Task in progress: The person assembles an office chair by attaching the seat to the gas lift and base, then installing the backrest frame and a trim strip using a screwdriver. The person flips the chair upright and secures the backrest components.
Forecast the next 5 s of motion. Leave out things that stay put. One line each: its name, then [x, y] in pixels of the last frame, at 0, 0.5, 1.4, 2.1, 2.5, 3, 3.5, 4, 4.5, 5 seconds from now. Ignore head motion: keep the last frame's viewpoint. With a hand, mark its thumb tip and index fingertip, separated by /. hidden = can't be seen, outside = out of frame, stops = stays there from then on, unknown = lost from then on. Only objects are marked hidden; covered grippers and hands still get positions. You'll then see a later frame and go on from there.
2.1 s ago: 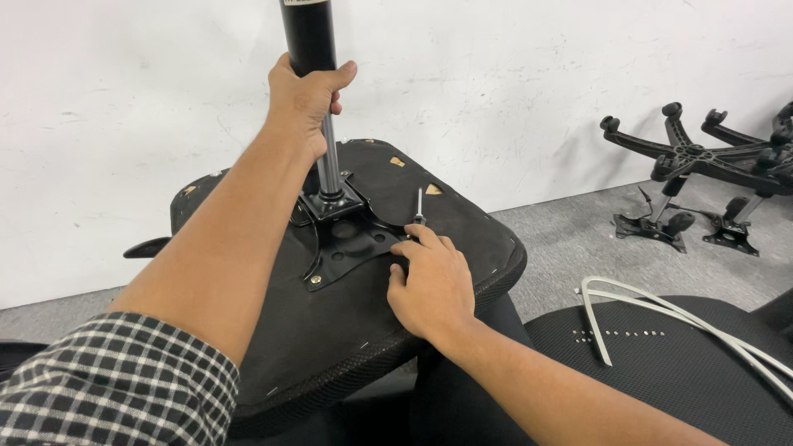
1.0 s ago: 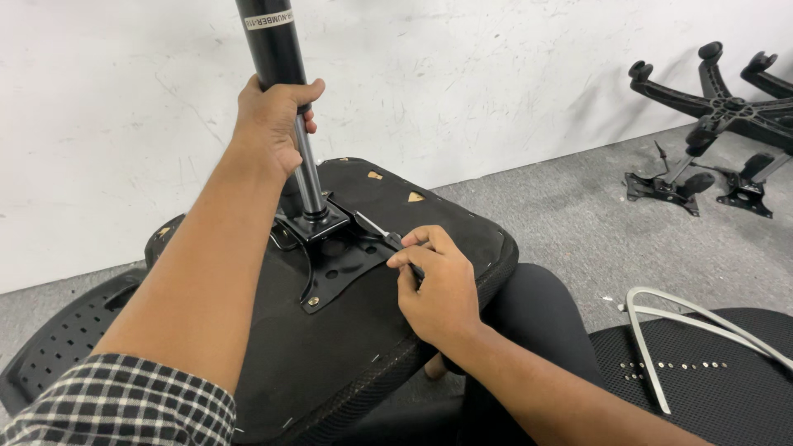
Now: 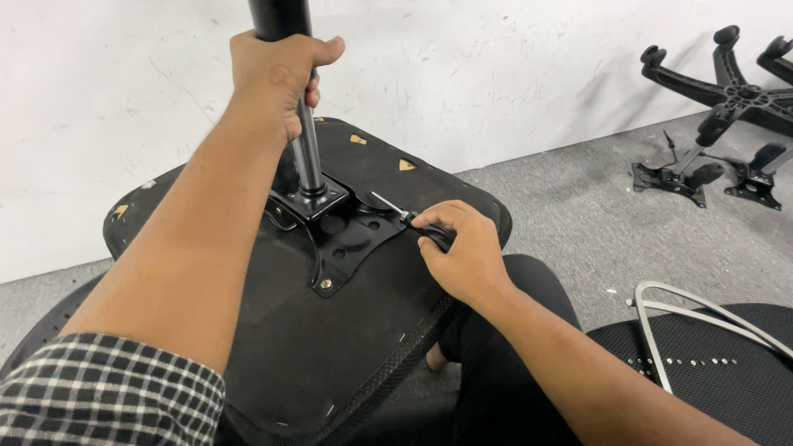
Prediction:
black office chair seat with gas lift and wheeled base: [316, 266] [307, 327] [362, 349] [360, 347] [358, 359] [357, 366] [336, 371] [347, 370] [339, 369] [347, 365]
black-handled screwdriver: [413, 219] [418, 226] [452, 259] [456, 263] [468, 264] [511, 285] [646, 314] [731, 374] [712, 383] hidden
left hand: [339, 45]/[310, 55] [293, 48]/[269, 66] [325, 47]/[300, 68] [258, 345]/[265, 322] [251, 367]/[246, 336] outside/[483, 385] [655, 408]/[627, 351] [676, 417]/[625, 374] [669, 414]/[619, 369] [621, 414]/[598, 345]
right hand: [423, 240]/[418, 225] [435, 238]/[427, 226] [480, 287]/[472, 254] [491, 293]/[485, 271] [508, 293]/[504, 266] [541, 315]/[542, 284] [674, 347]/[672, 322] [757, 411]/[762, 395] [720, 402]/[739, 370] [589, 310]/[559, 279]

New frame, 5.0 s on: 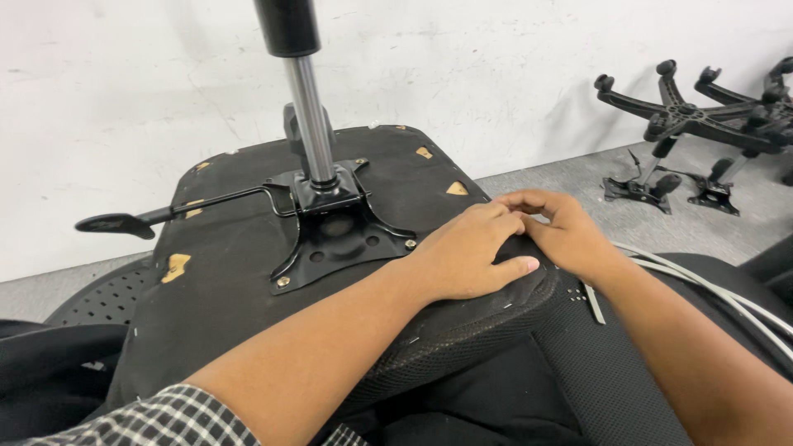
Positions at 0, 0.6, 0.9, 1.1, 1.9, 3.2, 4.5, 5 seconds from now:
black office chair seat with gas lift and wheeled base: [335, 266] [343, 255] [346, 255] [341, 258] [334, 214] [338, 157] [322, 86] [327, 67]
left hand: [529, 270]/[518, 237] [333, 278]/[329, 254] [262, 267]/[264, 247] [219, 253]/[227, 236] [47, 221]/[114, 223] outside/[60, 108] outside outside
right hand: [516, 221]/[495, 204] [454, 201]/[444, 187] [459, 199]/[442, 190] [489, 202]/[447, 192] [542, 146]/[511, 154] [620, 79]/[576, 75] outside outside

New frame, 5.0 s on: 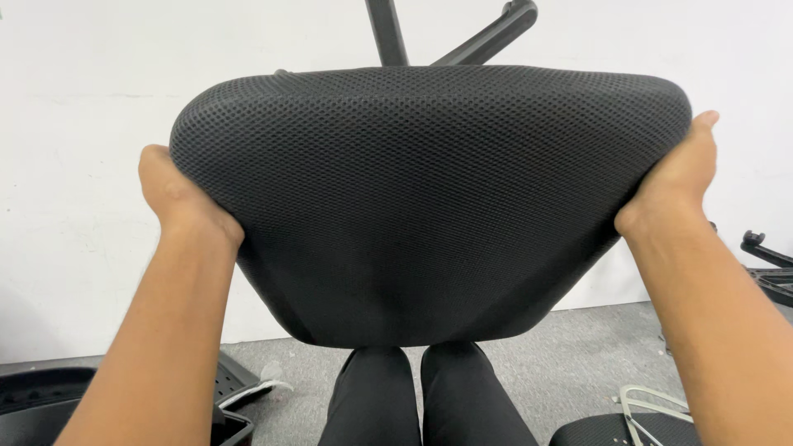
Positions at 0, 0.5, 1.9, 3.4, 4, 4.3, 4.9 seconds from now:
black office chair seat with gas lift and wheeled base: [424, 198] [430, 230] [424, 174] [425, 172] [422, 177] [422, 181] [430, 189]
left hand: [172, 154]/[192, 146] [204, 201]/[217, 203] [204, 169]/[229, 154] [222, 174]/[247, 170] [231, 176]/[253, 180] [231, 175]/[256, 177] [198, 198]/[225, 180]
right hand: [717, 117]/[647, 108] [701, 164]/[617, 158] [665, 145]/[608, 131] [639, 182]/[585, 168] [621, 180]/[572, 178] [610, 179]/[573, 170] [656, 202]/[622, 178]

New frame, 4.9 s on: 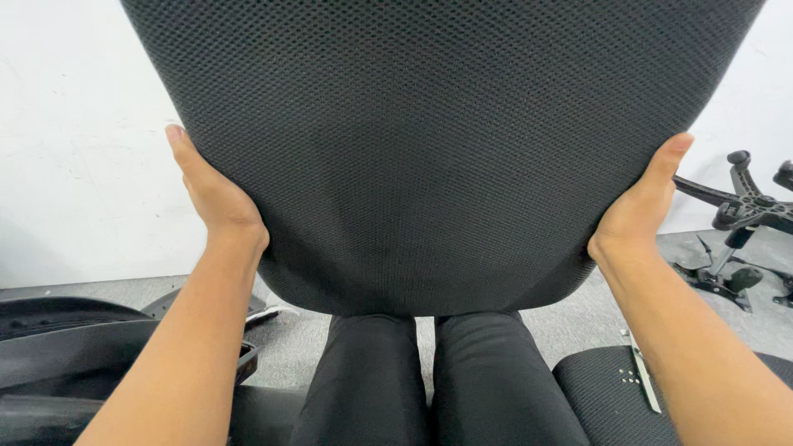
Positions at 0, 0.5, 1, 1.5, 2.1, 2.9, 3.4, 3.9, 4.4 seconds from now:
black office chair seat with gas lift and wheeled base: [434, 130] [429, 142] [431, 144] [426, 164] [427, 169] [413, 209] [409, 219] [414, 242] [420, 248]
left hand: [168, 137]/[201, 119] [178, 126]/[220, 108] [179, 123]/[221, 111] [199, 135]/[248, 134] [196, 129]/[241, 145] [199, 162]/[259, 184] [220, 177]/[248, 195] [231, 196]/[250, 221] [249, 207]/[268, 230]
right hand: [691, 146]/[648, 121] [689, 131]/[638, 122] [680, 141]/[621, 130] [655, 157]/[598, 153] [665, 157]/[604, 156] [596, 169]/[563, 180] [577, 177]/[555, 200] [567, 188]/[543, 206] [553, 192]/[544, 211]

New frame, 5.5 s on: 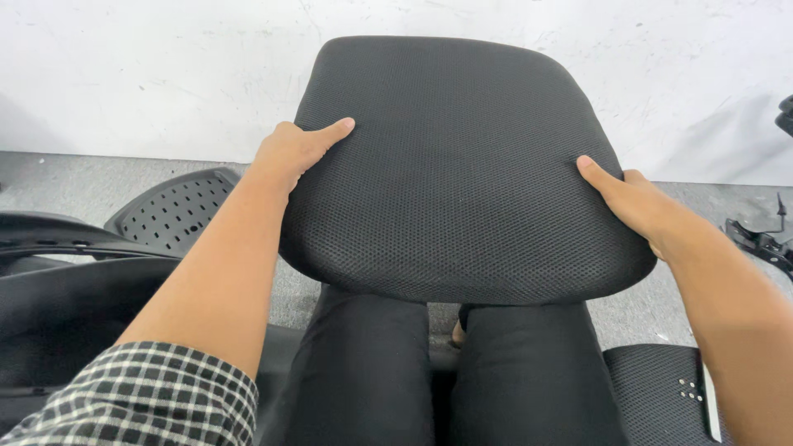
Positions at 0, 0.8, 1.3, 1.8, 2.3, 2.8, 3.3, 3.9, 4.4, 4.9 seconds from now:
black office chair seat with gas lift and wheeled base: [458, 167] [458, 161] [459, 157] [457, 159] [458, 161] [461, 156] [460, 159] [456, 157] [450, 153] [446, 152]
left hand: [347, 129]/[304, 148] [355, 145]/[301, 157] [354, 136]/[308, 154] [355, 138]/[308, 155] [358, 136]/[319, 154] [349, 135]/[320, 154] [349, 137]/[327, 154] [339, 135]/[312, 155] [328, 137]/[308, 158] [317, 136]/[301, 157]
right hand: [583, 161]/[618, 185] [585, 156]/[611, 183] [586, 149]/[601, 182] [585, 152]/[593, 185] [585, 154]/[591, 186] [591, 158]/[585, 182] [594, 158]/[591, 185] [588, 159]/[580, 181] [584, 144]/[580, 169] [593, 138]/[583, 153]

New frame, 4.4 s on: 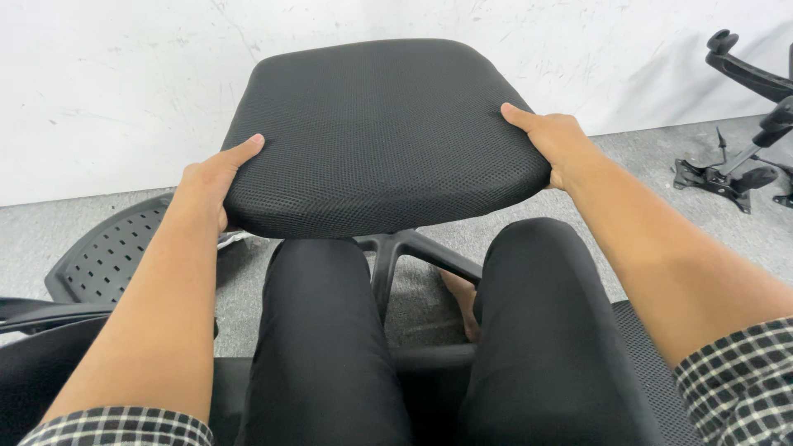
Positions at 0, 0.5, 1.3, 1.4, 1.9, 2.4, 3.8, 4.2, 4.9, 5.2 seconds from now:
black office chair seat with gas lift and wheeled base: [384, 136] [380, 136] [386, 137] [389, 136] [391, 135] [391, 138] [408, 166] [396, 165] [404, 165] [411, 166]
left hand: [257, 139]/[246, 165] [246, 140]/[238, 165] [254, 138]/[245, 161] [255, 141]/[247, 165] [267, 146]/[249, 172] [275, 153]/[248, 181] [278, 188]/[268, 202] [280, 183]/[261, 189] [292, 168]/[247, 183] [300, 169]/[256, 186]
right hand: [508, 107]/[512, 132] [514, 99]/[511, 116] [522, 117]/[518, 132] [524, 122]/[519, 136] [525, 131]/[523, 150] [523, 134]/[532, 150] [563, 165]/[538, 176] [521, 143]/[531, 156] [523, 145]/[539, 165] [530, 143]/[542, 163]

